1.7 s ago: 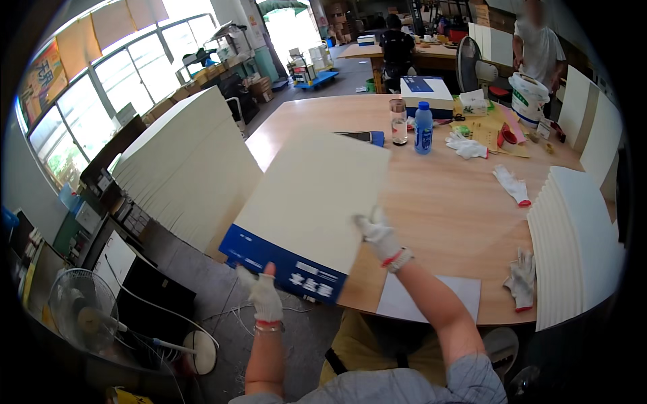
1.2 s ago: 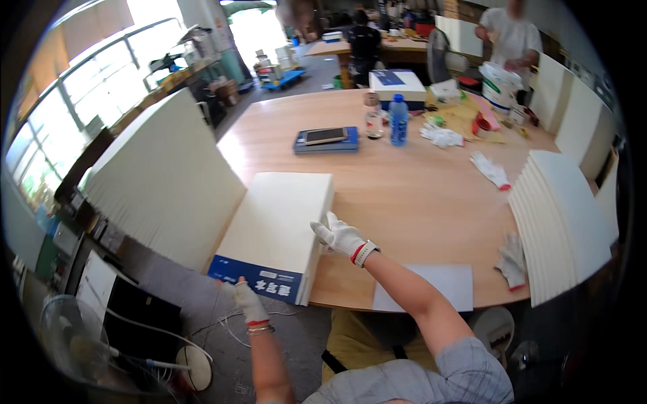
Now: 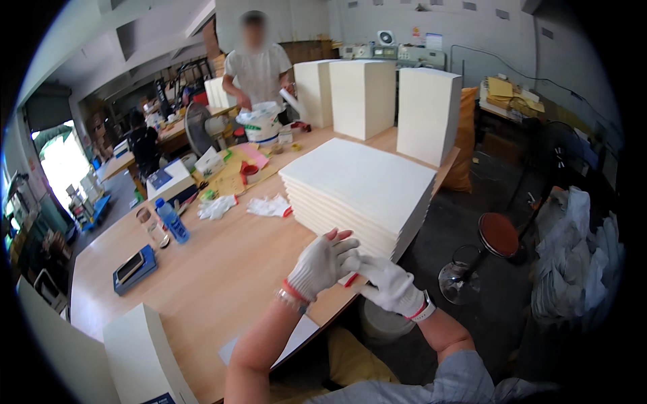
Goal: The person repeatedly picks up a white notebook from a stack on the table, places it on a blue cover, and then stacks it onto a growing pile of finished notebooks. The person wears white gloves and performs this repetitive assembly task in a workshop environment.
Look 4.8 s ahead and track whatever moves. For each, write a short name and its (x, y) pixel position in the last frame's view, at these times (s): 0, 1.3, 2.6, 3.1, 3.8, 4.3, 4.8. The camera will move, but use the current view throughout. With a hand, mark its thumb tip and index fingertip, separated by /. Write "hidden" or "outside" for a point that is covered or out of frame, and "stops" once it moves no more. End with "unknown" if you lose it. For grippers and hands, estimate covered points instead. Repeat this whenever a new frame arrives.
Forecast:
white notebook: (359, 182) (239, 296) (234, 299) (227, 295) stops
blue cover strip with white back: (278, 338) (278, 338) (278, 338) (278, 338) (272, 342) (251, 330) (251, 327)
dirty work glove with red cuff: (329, 264) (329, 264) (329, 264) (329, 264) (329, 264) (329, 264) (322, 275)
left hand: (331, 228)/(350, 234) (210, 326)/(210, 314) (240, 377)/(218, 361) (263, 379)/(238, 343) (251, 371)/(244, 346) (230, 352)/(218, 342) (234, 344)/(268, 315)
right hand: (359, 288)/(357, 266) (276, 282)/(278, 285) (275, 292)/(279, 290) (275, 312)/(278, 309) (279, 307)/(282, 306) (275, 312)/(279, 304) (313, 277)/(308, 275)

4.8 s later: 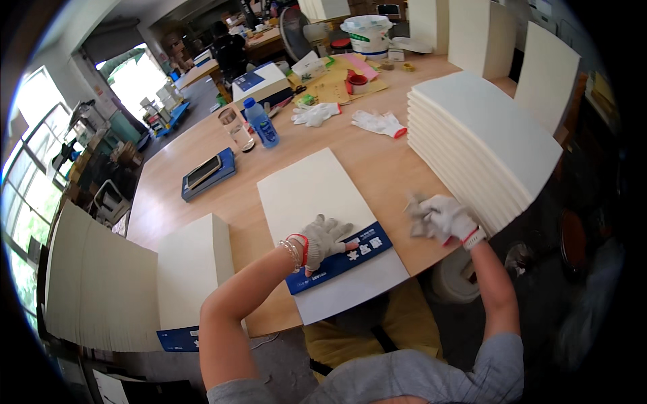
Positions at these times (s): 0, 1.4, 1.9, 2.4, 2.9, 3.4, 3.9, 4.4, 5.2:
white notebook: (315, 211) (308, 214) (212, 256) (192, 288) (184, 277) stops
white notebook: (492, 123) (492, 123) (492, 123) (492, 123) (492, 123) (492, 123) (490, 112) (368, 182) (322, 218)
blue cover strip with white back: (339, 259) (323, 252) (211, 322) (191, 340) stops
dirty work glove with red cuff: (429, 216) (439, 208) stops
left hand: (309, 271)/(356, 245) (318, 261)/(322, 276) (220, 321)/(199, 312) (187, 340)/(174, 344) (221, 317)/(187, 310) (484, 150)/(506, 168) (482, 121)/(485, 127) (313, 214)/(318, 195) (285, 269)/(269, 260)
right hand: (418, 215)/(413, 211) (344, 180)/(346, 197) (266, 222)/(266, 216) (218, 276)/(217, 253) (390, 239)/(390, 216) (477, 223)/(482, 220) (479, 219)/(490, 214) (446, 174)/(426, 178) (368, 213)/(371, 214)

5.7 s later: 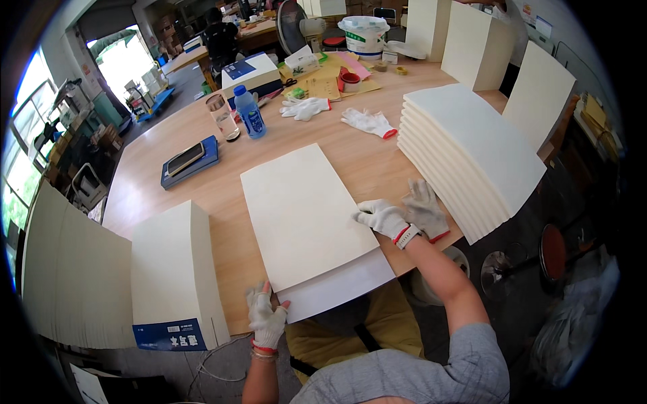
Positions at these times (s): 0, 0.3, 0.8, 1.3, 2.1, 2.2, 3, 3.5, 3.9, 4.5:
white notebook: (305, 214) (307, 214) (305, 209) (305, 209) (305, 209) (305, 209) (305, 209) (303, 211) (281, 206) (162, 286)
blue cover strip with white back: (338, 286) (338, 286) (338, 286) (337, 271) (330, 257) (331, 257) (332, 257) (325, 256) (288, 260) (165, 347)
left hand: (287, 304)/(267, 283) (286, 305)/(267, 284) (297, 303)/(275, 274) (294, 291)/(291, 273) (295, 269)/(342, 245) (297, 269)/(345, 246) (293, 263)/(344, 243) (305, 270)/(326, 274) (279, 261)/(284, 273) (158, 335)/(141, 346)
right hand: (353, 217)/(356, 215) (352, 216)/(356, 214) (355, 224)/(357, 220) (365, 239)/(358, 238) (408, 208)/(407, 193) (412, 218)/(407, 206) (407, 218)/(412, 207) (345, 190)/(349, 208) (323, 175)/(320, 179) (184, 267)/(200, 252)

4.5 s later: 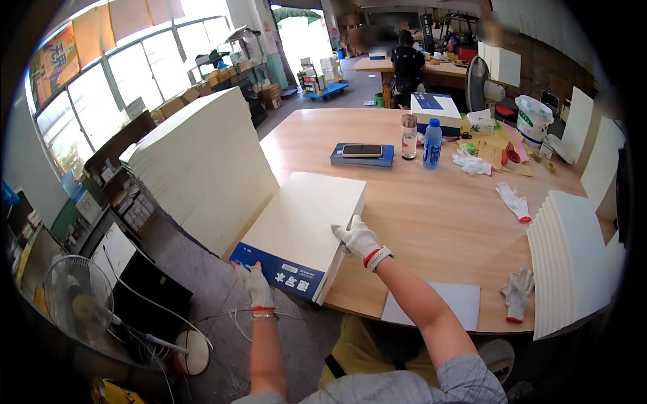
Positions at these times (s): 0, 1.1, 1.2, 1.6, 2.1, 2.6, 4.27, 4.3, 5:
white notebook: (303, 229) (323, 216) stops
white notebook: (581, 247) (581, 247) (581, 247) (589, 248) (505, 246) (443, 248) (448, 242) stops
blue cover strip with white back: (277, 272) (304, 265) stops
blue cover strip with white back: (435, 305) (435, 305) (435, 305) (435, 305) (435, 305) (435, 305) (449, 308) (449, 308) (447, 285)
left hand: (254, 262)/(228, 259) (570, 275)/(567, 290) (572, 272)/(567, 288) (580, 251)/(579, 259) (456, 239)/(466, 229) (402, 247)/(401, 246) (400, 321)/(424, 284) (400, 320)/(424, 285) (409, 276)/(419, 250)
right hand: (331, 228)/(348, 226) (540, 326)/(549, 316) (535, 334)/(545, 325) (522, 339)/(530, 329) (553, 276)/(537, 268) (476, 268)/(474, 269) (470, 291)/(468, 289) (470, 291)/(468, 289) (465, 288)/(474, 282)

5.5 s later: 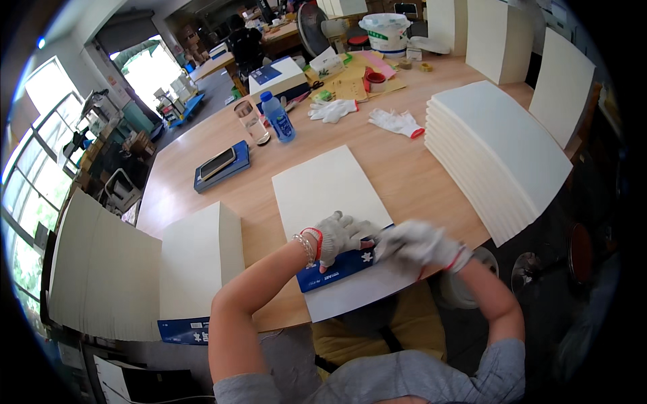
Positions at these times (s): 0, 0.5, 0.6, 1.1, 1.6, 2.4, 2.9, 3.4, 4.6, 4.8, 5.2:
white notebook: (332, 209) (332, 209) (332, 209) (334, 210) (314, 211) (195, 278) (188, 268) stops
white notebook: (505, 135) (505, 135) (505, 135) (505, 135) (505, 135) (505, 135) (505, 135) (505, 135) (342, 212) (336, 214) (336, 216)
blue cover strip with white back: (346, 262) (353, 256) (348, 258) (350, 255) (320, 254) (201, 328) (188, 329) stops
dirty work glove with red cuff: (401, 250) (317, 291) (380, 261) (449, 212) stops
left hand: (323, 267)/(371, 243) (323, 263)/(368, 247) (322, 268)/(370, 248) (345, 288)/(343, 273) (313, 258)/(314, 270) (184, 328)/(170, 334) (272, 280)/(269, 262) (496, 161)/(519, 182) (299, 239)/(302, 226) (296, 242)/(295, 238) (302, 280)/(287, 267)
right hand: (399, 249)/(384, 244) (314, 294)/(320, 294) (376, 261)/(376, 255) (378, 200)/(385, 212) (355, 183)/(352, 185) (215, 264)/(231, 250) (388, 239)/(390, 212) (482, 233)/(493, 213) (393, 209)/(389, 210) (385, 210)/(383, 211) (386, 214)/(387, 211)

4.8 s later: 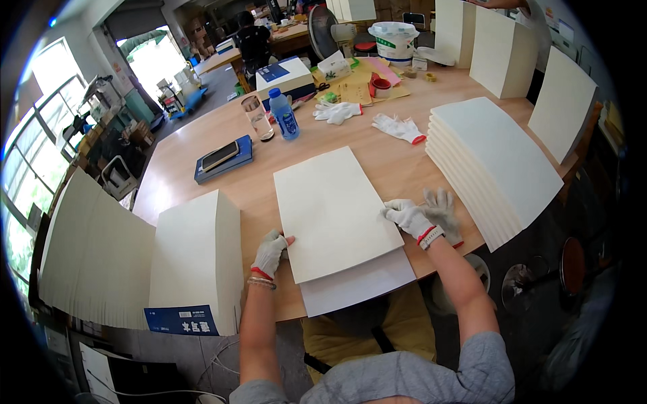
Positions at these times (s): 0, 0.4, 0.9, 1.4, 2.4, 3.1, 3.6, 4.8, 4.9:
blue cover strip with white back: (358, 284) (358, 284) (358, 284) (358, 284) (358, 284) (358, 281) (357, 280) (346, 255) (350, 253)
left hand: (293, 237)/(292, 234) (297, 276)/(283, 262) (306, 299)/(290, 277) (336, 308)/(329, 264) (393, 293)/(384, 284) (386, 283)/(383, 280) (385, 280)/(382, 281) (306, 268)/(295, 245) (313, 260)/(330, 218)
right hand: (382, 212)/(380, 212) (383, 215)/(384, 213) (381, 218)/(381, 214) (384, 241)/(383, 235) (386, 236)/(382, 236) (384, 236)/(381, 236) (383, 236)/(382, 237) (377, 237)/(385, 225) (379, 233)/(386, 218)

